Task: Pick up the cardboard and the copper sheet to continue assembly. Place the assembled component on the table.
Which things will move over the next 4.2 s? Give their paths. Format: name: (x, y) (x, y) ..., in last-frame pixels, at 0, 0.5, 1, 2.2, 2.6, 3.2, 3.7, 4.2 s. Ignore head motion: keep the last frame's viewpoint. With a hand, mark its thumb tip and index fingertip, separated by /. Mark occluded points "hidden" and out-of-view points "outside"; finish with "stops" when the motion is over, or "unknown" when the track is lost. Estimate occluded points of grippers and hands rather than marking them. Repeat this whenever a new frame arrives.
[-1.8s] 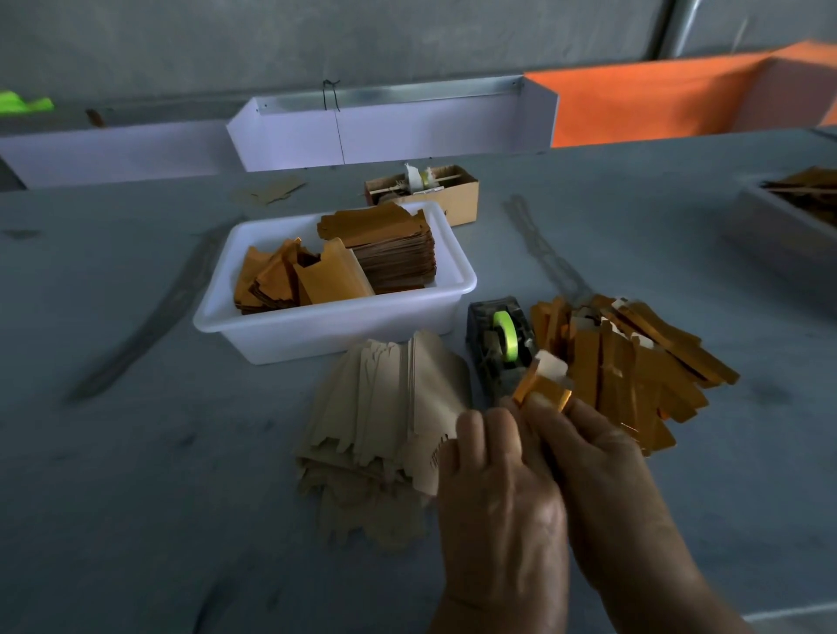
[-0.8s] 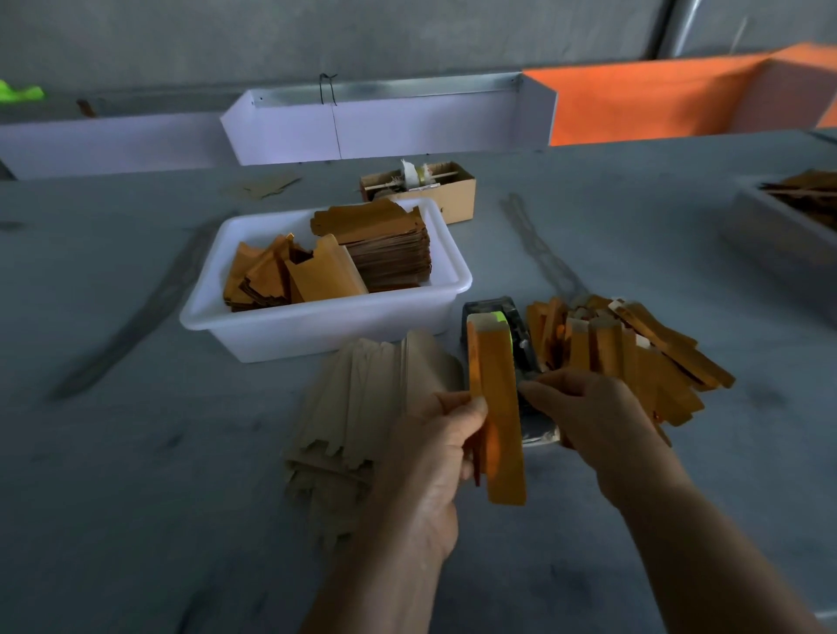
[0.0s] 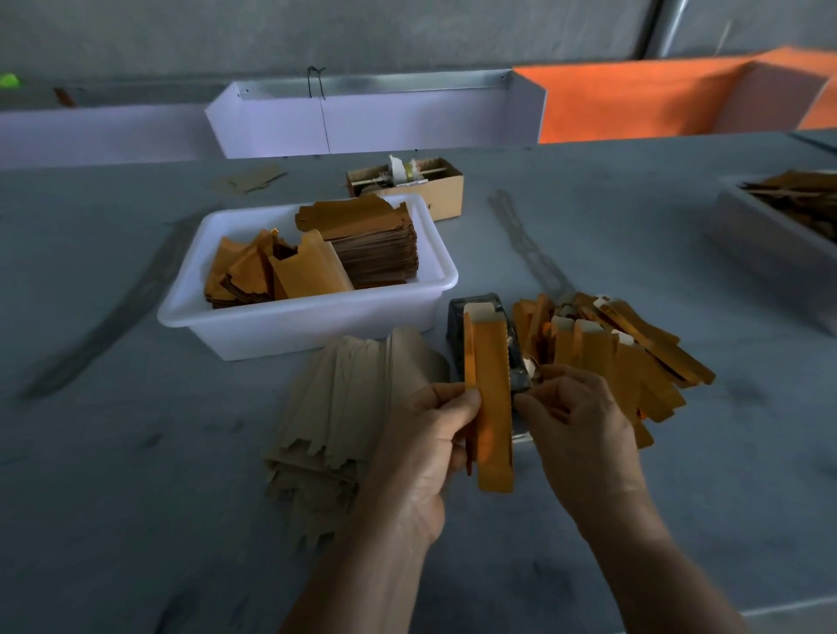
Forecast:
copper foil cardboard box blank: (489, 397) (504, 399) (501, 412) (503, 395) (495, 386) (594, 371) (596, 382) (596, 382)
copper foil cardboard box blank: hidden hidden hidden hidden hidden hidden (400, 367) (462, 390)
left hand: (478, 391)/(488, 404) (495, 380)/(501, 386) (500, 398)/(501, 401) (492, 398)/(512, 414) (493, 389)/(507, 400) (418, 390)/(365, 363) (368, 363)/(360, 378) (484, 425)/(452, 400)
right hand: (516, 395)/(521, 410) (518, 403)/(514, 417) (531, 409)/(517, 410) (490, 403)/(523, 377) (502, 416)/(502, 403) (601, 344)/(609, 333) (592, 376)/(581, 358) (485, 411)/(470, 403)

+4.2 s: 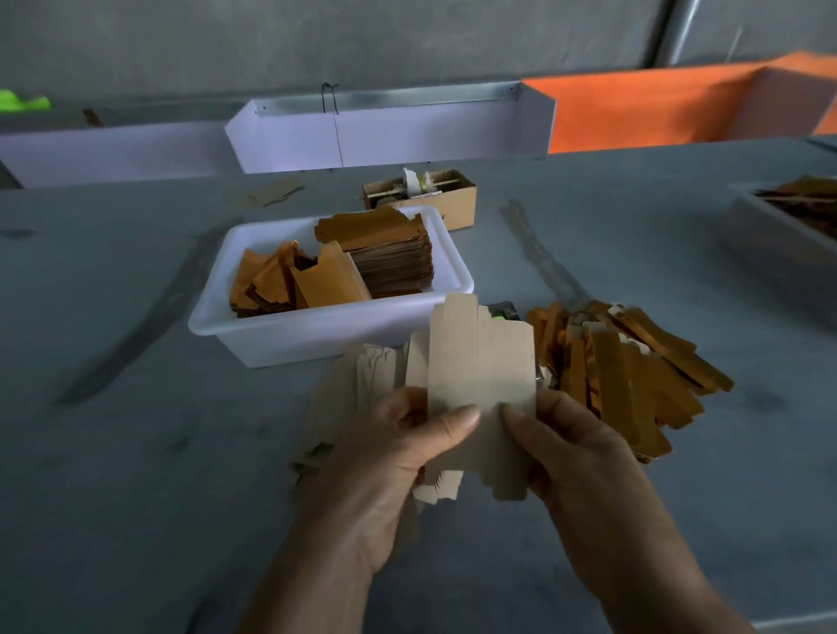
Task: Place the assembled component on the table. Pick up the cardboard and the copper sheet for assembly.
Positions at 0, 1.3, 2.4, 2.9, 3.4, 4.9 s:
copper foil cardboard box blank: (481, 395) (509, 466) (519, 461) (461, 402) (515, 407) (521, 420)
left hand: (505, 428)/(472, 405) (507, 445)/(518, 455) unknown
right hand: (504, 416)/(489, 408) (496, 435)/(481, 427) (510, 418)/(500, 438) (530, 381)/(530, 393) (521, 378)/(514, 384) (541, 420)/(525, 417)

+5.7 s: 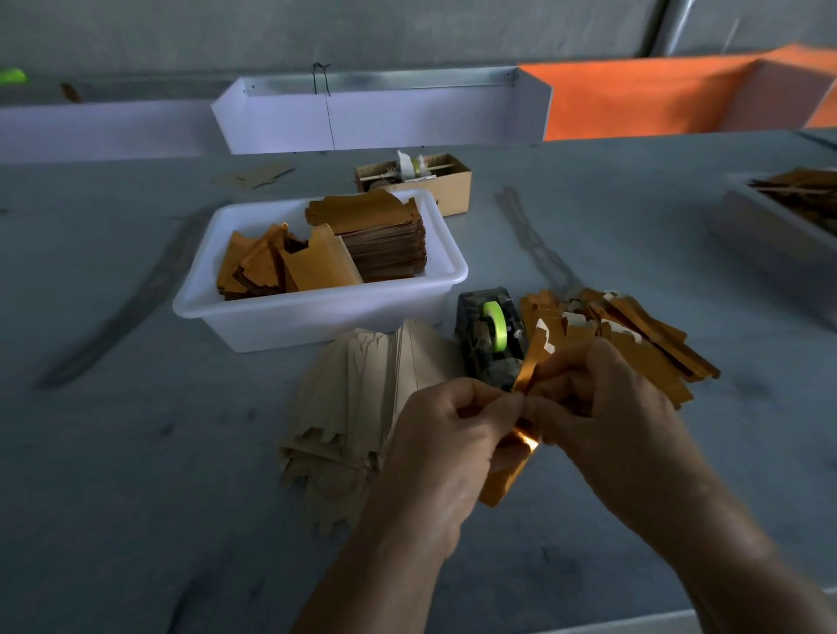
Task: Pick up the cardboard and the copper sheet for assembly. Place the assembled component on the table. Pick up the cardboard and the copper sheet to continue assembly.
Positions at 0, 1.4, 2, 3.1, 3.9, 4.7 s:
copper foil cardboard box blank: (521, 408) (582, 362) (598, 368) stops
copper foil cardboard box blank: hidden hidden (416, 379) (443, 351) (465, 393) (478, 396)
left hand: (523, 393)/(531, 405) (430, 383)/(397, 372) (381, 373)/(384, 374) (412, 384)/(418, 387) (478, 392)/(462, 372) (493, 388)/(501, 415)
right hand: (509, 397)/(536, 372) (573, 344)/(573, 354) (555, 366)/(556, 343) (486, 355)/(499, 329) (492, 414)/(490, 402) (489, 406)/(479, 411)

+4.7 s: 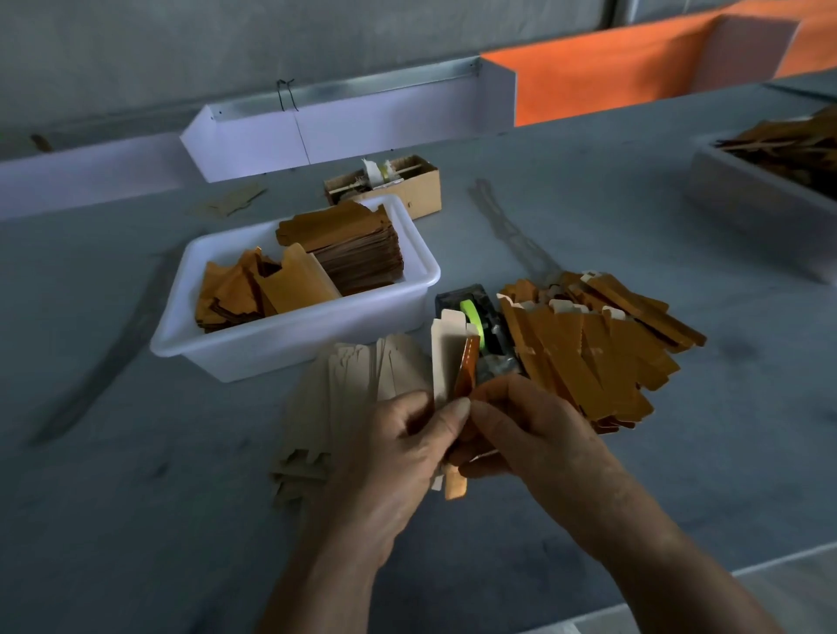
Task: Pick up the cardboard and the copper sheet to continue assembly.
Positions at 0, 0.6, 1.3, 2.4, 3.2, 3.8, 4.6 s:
copper foil cardboard box blank: (454, 399) (490, 440) (481, 416) (462, 402) (489, 376) (501, 382) (490, 393)
left hand: (467, 390)/(478, 415) (469, 415)/(458, 413) (485, 508)/(483, 452) (452, 402)/(452, 409) (480, 378)/(478, 385) (495, 377)/(496, 383) (497, 394)/(495, 399)
right hand: (466, 408)/(458, 413) (475, 411)/(464, 393) (461, 407)/(459, 419) (483, 369)/(488, 375) (501, 387)/(507, 402) (527, 365)/(522, 371) (486, 391)/(507, 368)

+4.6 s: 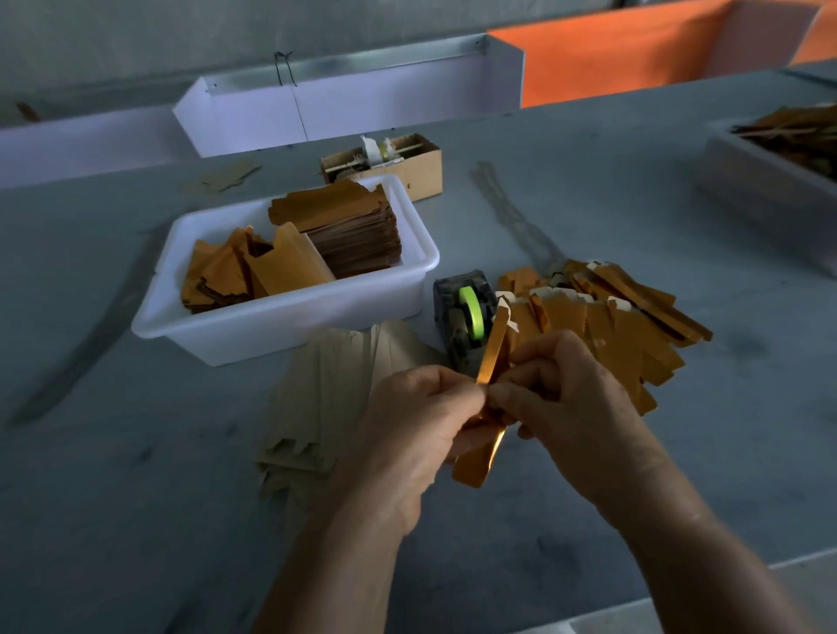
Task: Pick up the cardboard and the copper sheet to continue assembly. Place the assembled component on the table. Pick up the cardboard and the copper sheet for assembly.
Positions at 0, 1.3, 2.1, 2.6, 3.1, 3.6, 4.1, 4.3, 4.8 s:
copper foil cardboard box blank: (492, 390) (484, 382) (575, 335) stops
copper foil cardboard box blank: hidden hidden hidden hidden (365, 352) (412, 406) (434, 412) (428, 413) (428, 442)
left hand: (496, 386)/(494, 392) (439, 373)/(463, 377) (406, 389)/(349, 375) (394, 381)/(360, 378) (333, 344)/(347, 374) (436, 388)/(413, 376) (443, 395)/(426, 387) (434, 393)/(431, 395) (432, 413)/(454, 423)
right hand: (485, 383)/(508, 360) (487, 371)/(480, 376) (551, 341)/(542, 333) (530, 348)/(517, 353) (507, 354)/(495, 349) (445, 404)/(435, 404) (460, 412)/(463, 412) (439, 425)/(450, 411) (430, 428)/(445, 419)

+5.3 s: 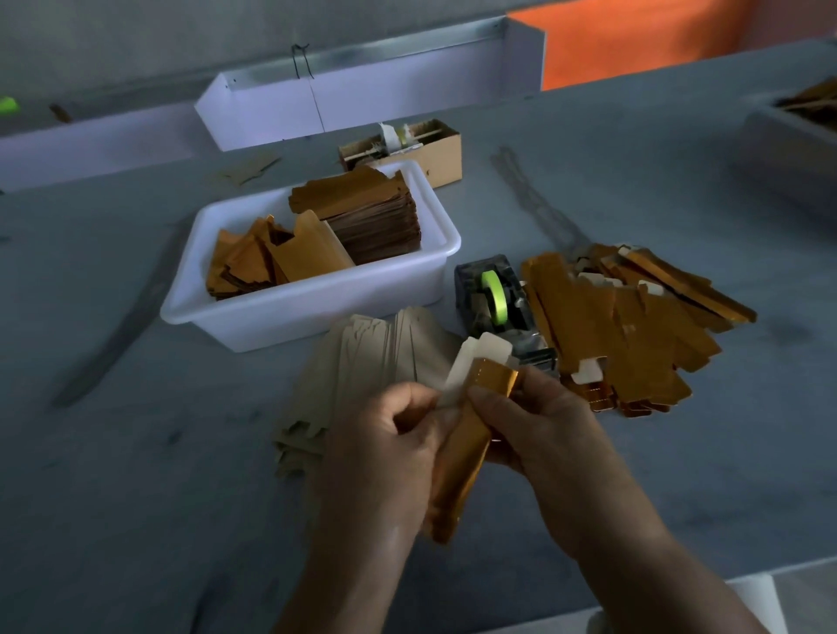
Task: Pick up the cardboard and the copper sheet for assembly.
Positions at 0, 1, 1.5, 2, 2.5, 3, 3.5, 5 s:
copper foil cardboard box blank: (467, 435) (463, 378) (495, 375) (484, 375) (501, 361) (514, 372) (515, 388) (535, 342)
left hand: (458, 392)/(460, 391) (452, 365)/(454, 372) (483, 366)/(491, 375) (474, 368)/(487, 373) (487, 344)/(492, 353) (506, 358)/(507, 366) (520, 383)/(522, 381) (460, 360)/(479, 369)
right hand: (470, 390)/(463, 383) (533, 329)/(531, 354) (511, 341)/(512, 356) (526, 359)/(527, 379) (519, 370)/(523, 380) (560, 350)/(560, 363) (514, 383)/(516, 348) (528, 324)/(528, 323)

